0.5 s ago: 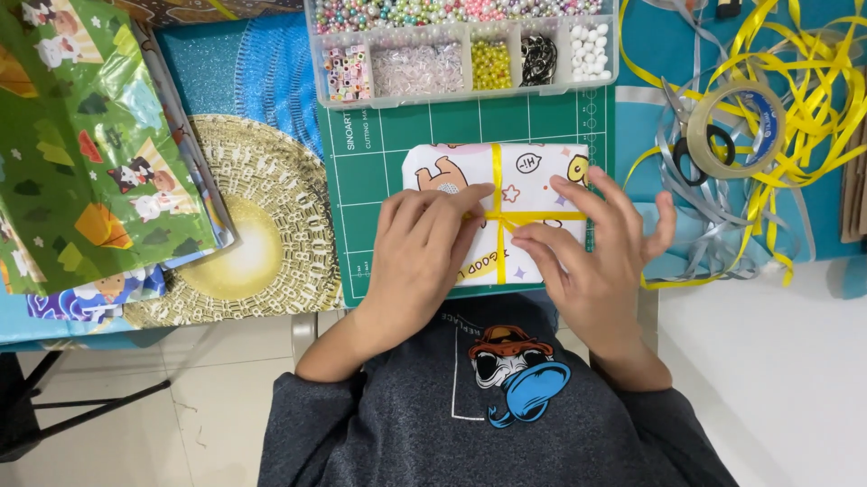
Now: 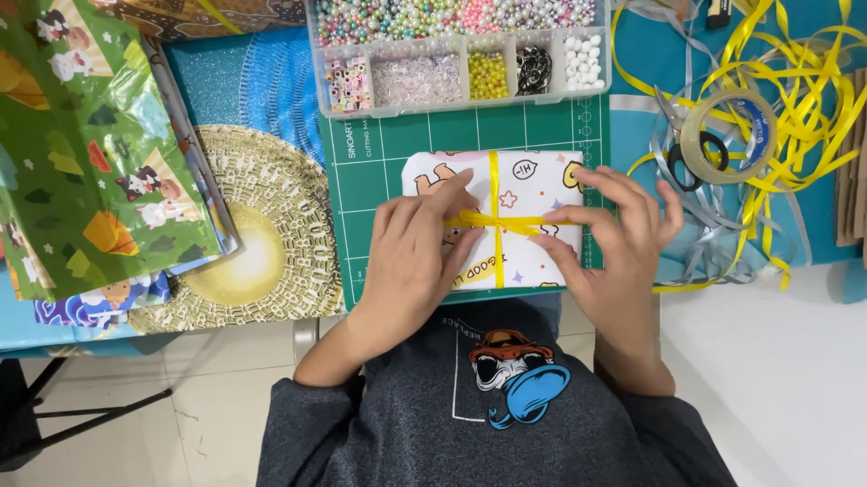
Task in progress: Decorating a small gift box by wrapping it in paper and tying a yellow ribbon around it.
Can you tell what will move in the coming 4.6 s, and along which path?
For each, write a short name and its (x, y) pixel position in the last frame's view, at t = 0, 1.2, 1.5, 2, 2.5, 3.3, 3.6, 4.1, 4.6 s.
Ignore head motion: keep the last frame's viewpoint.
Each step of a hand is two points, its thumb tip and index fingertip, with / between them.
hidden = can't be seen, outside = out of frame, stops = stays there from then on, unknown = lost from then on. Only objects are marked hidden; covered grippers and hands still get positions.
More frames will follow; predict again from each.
white cartoon-print gift box with yellow ribbon: (496, 221) (496, 221) (496, 221) (492, 214) (493, 213) outside outside outside outside
left hand: (481, 230)/(465, 178) (487, 226)/(467, 148) (346, 228)/(374, 134) (370, 218)/(404, 138) (381, 244)/(404, 160) outside outside outside outside
right hand: (536, 229)/(553, 220) (504, 264)/(533, 156) (669, 215)/(613, 121) (642, 234)/(587, 130) (636, 253)/(594, 148) outside outside outside outside

